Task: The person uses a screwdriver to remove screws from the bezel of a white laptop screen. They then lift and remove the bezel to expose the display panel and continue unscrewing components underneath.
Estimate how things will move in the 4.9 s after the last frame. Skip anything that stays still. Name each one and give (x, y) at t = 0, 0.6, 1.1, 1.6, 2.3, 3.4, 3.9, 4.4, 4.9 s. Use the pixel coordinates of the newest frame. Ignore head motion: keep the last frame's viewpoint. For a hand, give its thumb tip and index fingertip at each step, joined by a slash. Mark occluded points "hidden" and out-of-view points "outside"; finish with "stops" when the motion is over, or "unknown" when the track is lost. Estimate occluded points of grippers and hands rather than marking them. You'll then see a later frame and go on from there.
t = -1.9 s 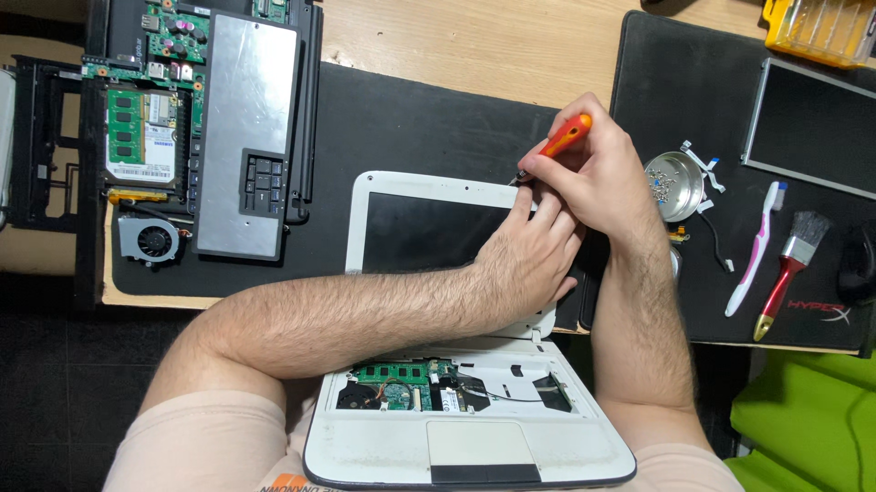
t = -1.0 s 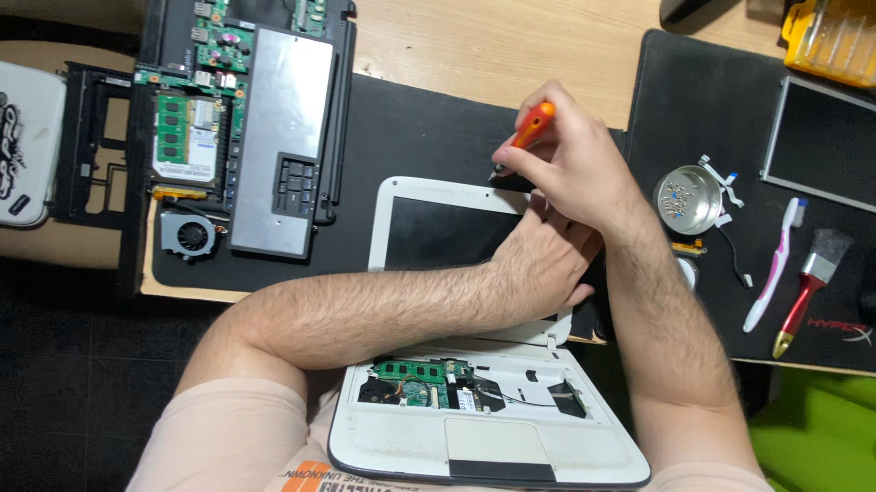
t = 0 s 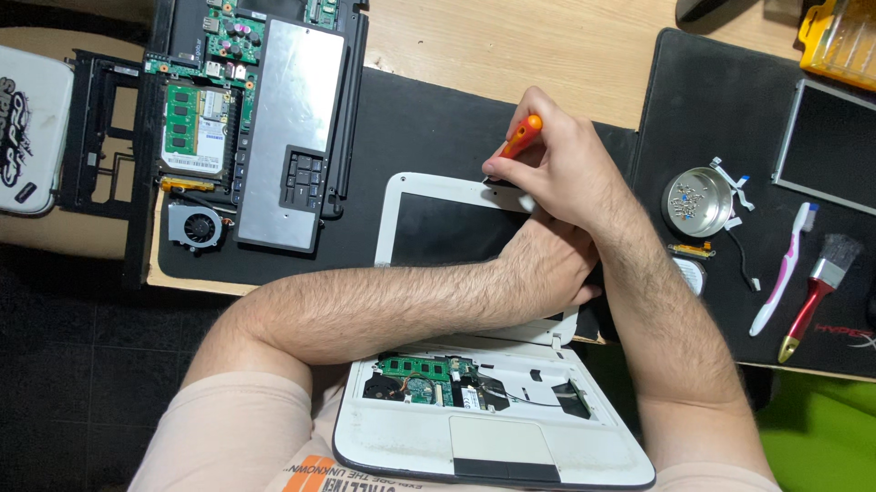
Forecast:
orange and red screwdriver: (516, 144) (521, 138) (521, 139) (521, 139) (519, 165) (514, 129) (473, 127) (469, 128) (459, 143)
left hand: (600, 287)/(605, 221) (605, 282)/(580, 249) (604, 282)/(580, 247) (605, 283)/(581, 248) (601, 279)/(585, 247) (597, 282)/(589, 199) (598, 274)/(572, 205) (594, 273)/(570, 208) (598, 271)/(579, 197)
right hand: (481, 169)/(520, 143) (492, 162)/(498, 152) (496, 157)/(503, 149) (496, 160)/(501, 152) (490, 189)/(498, 178) (481, 156)/(496, 144) (442, 156)/(457, 143) (439, 156)/(454, 143) (434, 178)/(448, 158)

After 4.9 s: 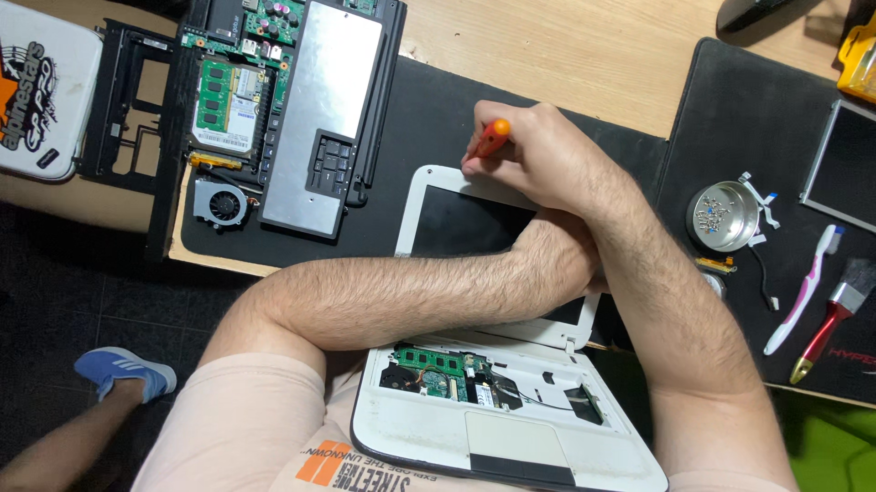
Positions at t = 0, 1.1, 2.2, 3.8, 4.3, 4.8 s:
orange and red screwdriver: (491, 139) (458, 111) (444, 116) (578, 133) (562, 150) (551, 158)
left hand: (617, 279)/(603, 203) (574, 257)/(534, 208) (560, 257)/(547, 182) outside outside unknown
right hand: (464, 173)/(480, 153) (432, 144)/(444, 129) (432, 143)/(439, 136) (539, 127)/(569, 134) (524, 143)/(552, 149) (519, 147)/(543, 154)

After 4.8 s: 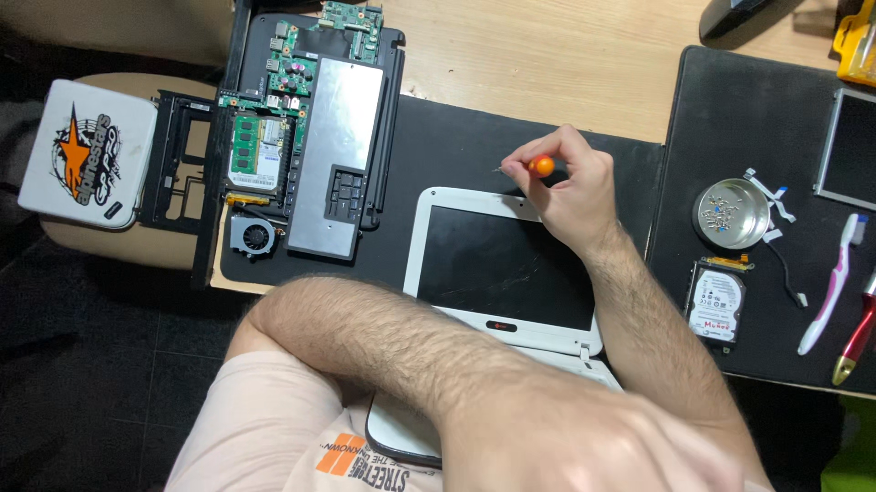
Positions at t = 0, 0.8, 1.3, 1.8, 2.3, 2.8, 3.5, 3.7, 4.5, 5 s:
orange and red screwdriver: (538, 167) (555, 158) (579, 139) (593, 125) (592, 121) (592, 128) (586, 134) (587, 125) (445, 141) (430, 147)
white laptop: (501, 332) (501, 332) (501, 332) (501, 332) (501, 332) (501, 332) (501, 332) (501, 332) (478, 342) (475, 341)
right hand: (507, 160)/(530, 164) (514, 155)/(539, 157) (533, 142)/(562, 139) (555, 122)/(571, 119) (562, 125)/(610, 98) (562, 129)/(609, 113) (549, 143)/(603, 119) (558, 130)/(603, 95) (427, 161)/(442, 136) (415, 173)/(425, 146)

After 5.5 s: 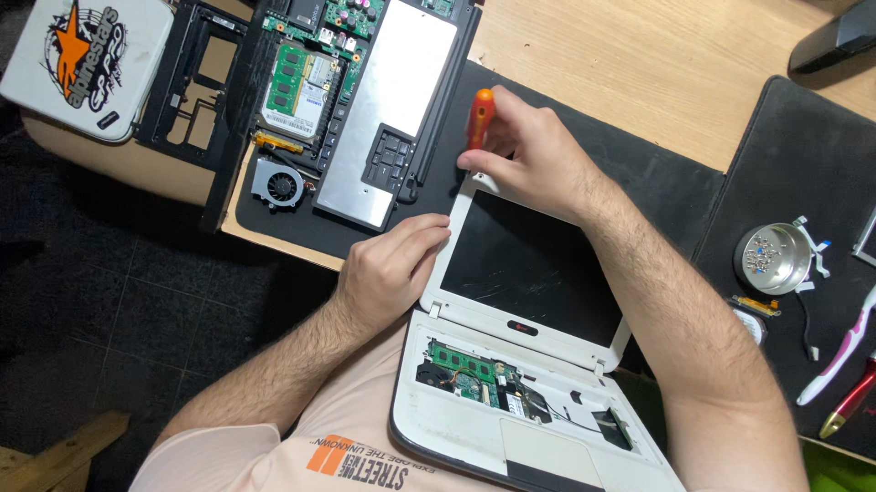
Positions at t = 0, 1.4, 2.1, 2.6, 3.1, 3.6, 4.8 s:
orange and red screwdriver: (478, 128) (468, 161) (452, 114) (488, 159) (458, 174) (469, 163) (470, 159)
left hand: (435, 237)/(446, 232) (440, 235)/(452, 230) (435, 234)/(448, 230) (451, 237)/(459, 226) (462, 242)/(459, 219) (449, 240)/(452, 214) (428, 249)/(433, 246)
right hand: (458, 162)/(481, 141) (454, 181)/(469, 162) (440, 144)/(456, 132) (487, 196)/(497, 162) (486, 192)/(479, 171) (494, 194)/(482, 165) (452, 181)/(459, 167)

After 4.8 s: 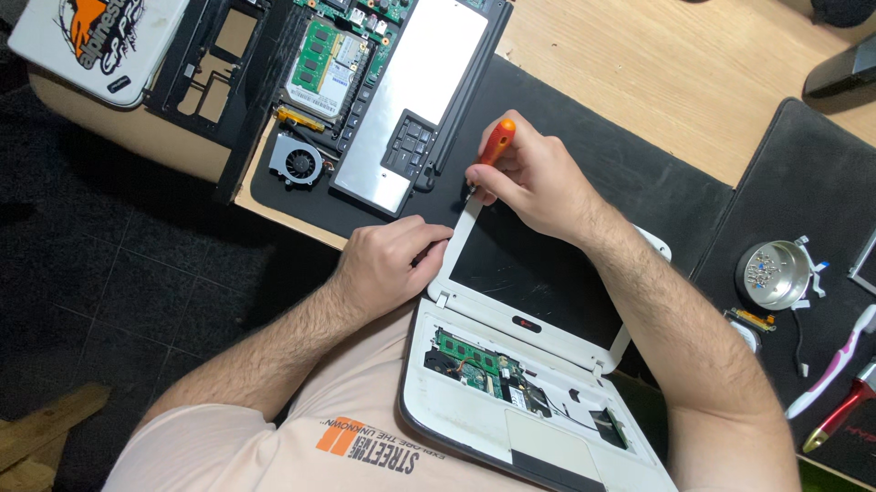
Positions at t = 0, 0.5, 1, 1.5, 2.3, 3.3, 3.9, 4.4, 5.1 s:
orange and red screwdriver: (491, 152) (476, 152) (457, 163) (463, 177) (470, 143) (472, 140) (442, 162) (549, 122) (561, 164)
left hand: (441, 238)/(446, 235) (442, 237)/(446, 234) (442, 237)/(445, 234) (442, 237)/(445, 234) (440, 238)/(444, 235) (441, 238)/(450, 227) (442, 237)/(445, 232) (445, 240)/(453, 219) (457, 174)/(489, 131)
right hand: (472, 172)/(480, 159) (459, 176)/(468, 162) (450, 185)/(454, 160) (455, 199)/(465, 179) (458, 169)/(466, 145) (450, 171)/(469, 157) (423, 190)/(433, 178) (532, 138)/(539, 149) (532, 188)/(532, 167)

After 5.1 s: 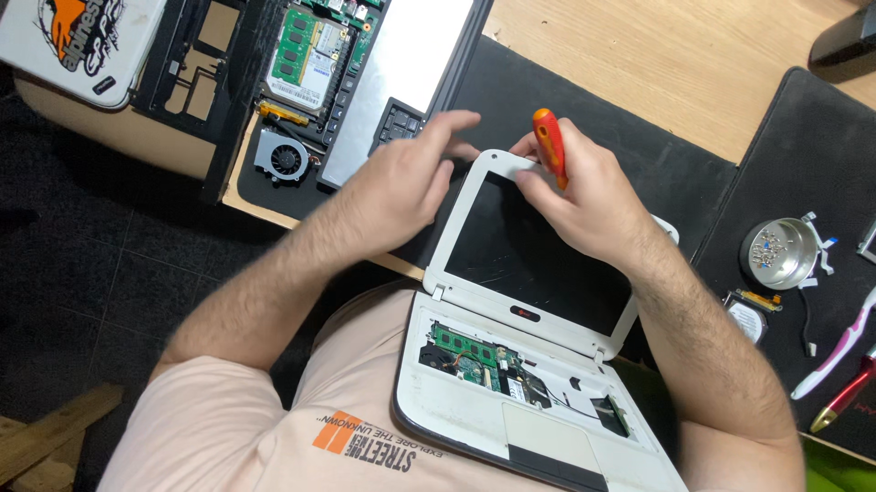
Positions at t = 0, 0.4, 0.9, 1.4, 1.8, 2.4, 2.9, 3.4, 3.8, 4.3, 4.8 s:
orange and red screwdriver: (552, 148) (559, 142) (585, 148) (708, 195) (734, 265) (715, 294) (720, 295) (564, 250) (505, 231) (484, 231) (501, 250)
left hand: (443, 163)/(474, 116) (452, 157)/(475, 116) (459, 210)/(463, 213) (462, 218)/(465, 174) (464, 219)/(464, 187) (455, 231)/(448, 195) (465, 284)/(475, 244) (451, 301)/(444, 274) stops
right hand: (522, 174)/(521, 151) (525, 166)/(521, 149) (537, 174)/(536, 155) (663, 206)/(680, 211) (677, 266)/(706, 278) (658, 299)/(683, 303) (685, 293)/(690, 296) (537, 266)/(568, 226) (476, 249)/(521, 209) (463, 256)/(495, 208) (489, 277)/(503, 226)

